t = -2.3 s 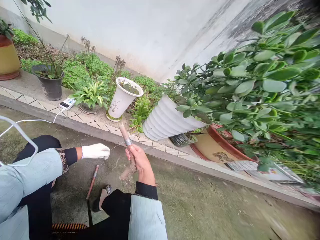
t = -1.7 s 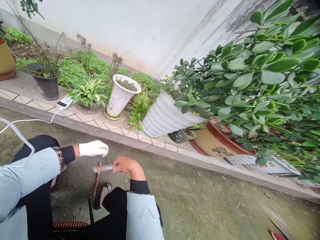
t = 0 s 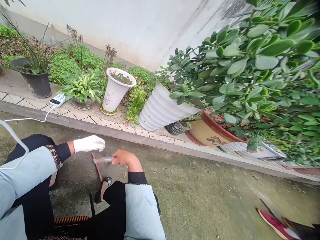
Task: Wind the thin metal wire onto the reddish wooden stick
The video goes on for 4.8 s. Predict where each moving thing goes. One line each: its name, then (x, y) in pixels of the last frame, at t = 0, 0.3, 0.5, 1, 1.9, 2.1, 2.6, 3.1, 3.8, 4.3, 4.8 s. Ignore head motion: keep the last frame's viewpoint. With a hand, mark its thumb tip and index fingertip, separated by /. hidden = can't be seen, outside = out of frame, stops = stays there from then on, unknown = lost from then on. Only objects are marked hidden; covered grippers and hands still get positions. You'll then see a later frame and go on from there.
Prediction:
forked wooden stick with wire coil: (110, 159) (108, 156) (134, 134) (105, 161) (105, 162) (106, 159) (123, 144) (119, 156) (107, 164) (124, 138) (106, 163)
thin metal wire: (105, 153) (103, 147) (116, 140) (103, 151) (103, 153) (103, 150) (112, 146) (107, 146) (104, 158) (112, 148) (103, 153)
thin reddish wooden stick: (98, 168) (97, 169) (96, 167) (97, 161) (96, 159) (100, 162) (105, 154) (105, 154) (104, 153) (101, 147) hidden
left hand: (104, 148)/(101, 151) (104, 142)/(100, 146) (105, 150)/(102, 154) (102, 144)/(99, 147) (103, 148)/(99, 151) (104, 145)/(101, 148) (107, 153)/(98, 160) (104, 141)/(97, 150) (105, 153)/(97, 157) (105, 161)/(97, 162) unknown
right hand: (113, 164)/(114, 164) (110, 163)/(107, 159) (131, 137)/(129, 137) (108, 166)/(109, 166) (108, 167)/(109, 166) (109, 165)/(107, 162) (122, 149)/(123, 149) (118, 162)/(113, 158) (111, 168)/(111, 167) (122, 140)/(122, 142) (110, 169)/(111, 168)

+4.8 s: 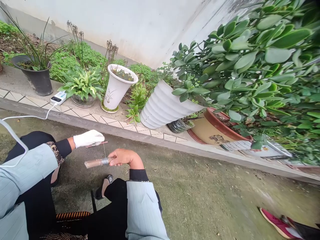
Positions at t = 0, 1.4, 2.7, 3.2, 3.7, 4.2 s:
forked wooden stick with wire coil: (107, 161) (136, 133) (128, 137) (105, 161) (122, 137) (114, 143)
thin metal wire: (105, 151) (115, 142) (115, 142) (103, 148) (112, 142) (109, 148)
thin reddish wooden stick: hidden (96, 140) (90, 137) (83, 148) (85, 141) (84, 141)
right hand: (111, 166)/(112, 165) (135, 135)/(131, 135) (127, 141)/(129, 143) (107, 167)/(109, 166) (120, 138)/(120, 139) (112, 148)/(114, 146)

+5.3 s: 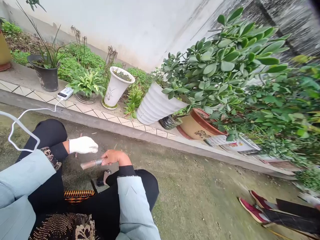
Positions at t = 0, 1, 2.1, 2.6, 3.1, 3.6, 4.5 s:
forked wooden stick with wire coil: (101, 161) (100, 154) (109, 142) (101, 151) (108, 142) (101, 152) (102, 151)
thin metal wire: (98, 154) (97, 147) (99, 141) (97, 147) (100, 144) (97, 151) (97, 148)
thin reddish wooden stick: (77, 154) (78, 154) (77, 155) (75, 160) (75, 160) (75, 160) (81, 160)
left hand: (98, 150)/(91, 153) (95, 145)/(91, 148) (94, 139)/(92, 143) (94, 147)/(91, 149) (96, 151)/(93, 154) (94, 154)/(90, 156) (95, 148)/(92, 151)
right hand: (103, 166)/(103, 164) (101, 159)/(101, 158) (106, 147)/(103, 142) (101, 156)/(101, 154) (107, 144)/(107, 146) (102, 156)/(103, 154) (103, 155)/(104, 154)

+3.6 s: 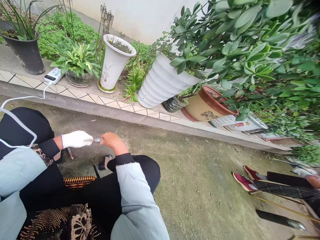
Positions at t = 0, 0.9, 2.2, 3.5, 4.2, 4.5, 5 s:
forked wooden stick with wire coil: (99, 140) (100, 139) (112, 123) (104, 128) (110, 127) (96, 147) (107, 129)
thin metal wire: (94, 139) (94, 137) (100, 125) (97, 133) (100, 131) (91, 139) (99, 135)
thin reddish wooden stick: (70, 152) (77, 151) (74, 153) (72, 157) stops
left hand: (91, 143)/(87, 145) (91, 137)/(89, 140) (93, 134)/(92, 139) (92, 140)/(90, 144) (95, 146)/(91, 150) (89, 133)/(87, 137) (95, 144)/(93, 148)
right hand: (101, 144)/(102, 142) (102, 143)/(102, 142) (111, 126)/(110, 126) (104, 133)/(104, 131) (108, 130)/(108, 130) (98, 152)/(97, 150) (107, 132)/(107, 130)

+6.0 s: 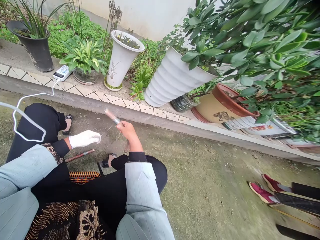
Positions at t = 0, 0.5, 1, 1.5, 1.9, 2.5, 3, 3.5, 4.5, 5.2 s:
forked wooden stick with wire coil: (118, 123) (98, 145) (113, 125) (102, 142) (108, 129) (109, 134) (110, 127) (102, 146) (106, 131) (116, 125)
thin metal wire: (107, 129) (95, 137) (104, 129) (98, 137) (101, 133) (101, 135) (104, 132) (97, 139) (102, 134) (105, 124)
thin reddish wooden stick: (80, 155) (80, 155) (81, 157) (82, 158) (82, 159) (85, 160) (90, 159) (90, 160) (87, 158) (93, 155)
left hand: (100, 140)/(98, 144) (94, 130)/(93, 133) (98, 138)/(96, 142) (97, 135)/(94, 138) (101, 141)/(98, 146) (98, 135)/(97, 139) (99, 142)/(96, 146) (98, 133)/(94, 138) (100, 137)/(100, 141) (99, 134)/(98, 139)
right hand: (116, 126)/(116, 124) (101, 150)/(97, 148) (111, 128)/(110, 126) (105, 149)/(99, 145) (109, 132)/(109, 134) (108, 140)/(108, 140) (110, 132)/(111, 130) (105, 152)/(104, 151) (105, 133)/(102, 126) (114, 127)/(113, 129)

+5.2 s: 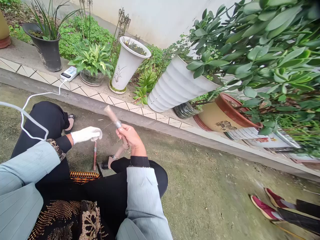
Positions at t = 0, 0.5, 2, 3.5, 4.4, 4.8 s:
forked wooden stick with wire coil: (119, 127) (112, 132) (116, 129) (110, 137) (115, 124) (118, 125)
thin metal wire: (109, 125) (105, 134) (108, 133) (103, 136) (105, 126) (107, 129)
thin reddish wooden stick: (95, 155) (95, 154) (93, 153) (96, 150) (93, 147) (93, 143)
left hand: (102, 135)/(101, 140) (101, 140)/(98, 144) (102, 143)/(99, 146) (101, 136)/(99, 141) (101, 134)/(99, 139) (100, 138)/(97, 141)
right hand: (117, 129)/(116, 131) (111, 137)/(112, 136) (114, 132)/(114, 131) (109, 144)/(108, 142) (115, 127)/(114, 128) (115, 128)/(115, 127)

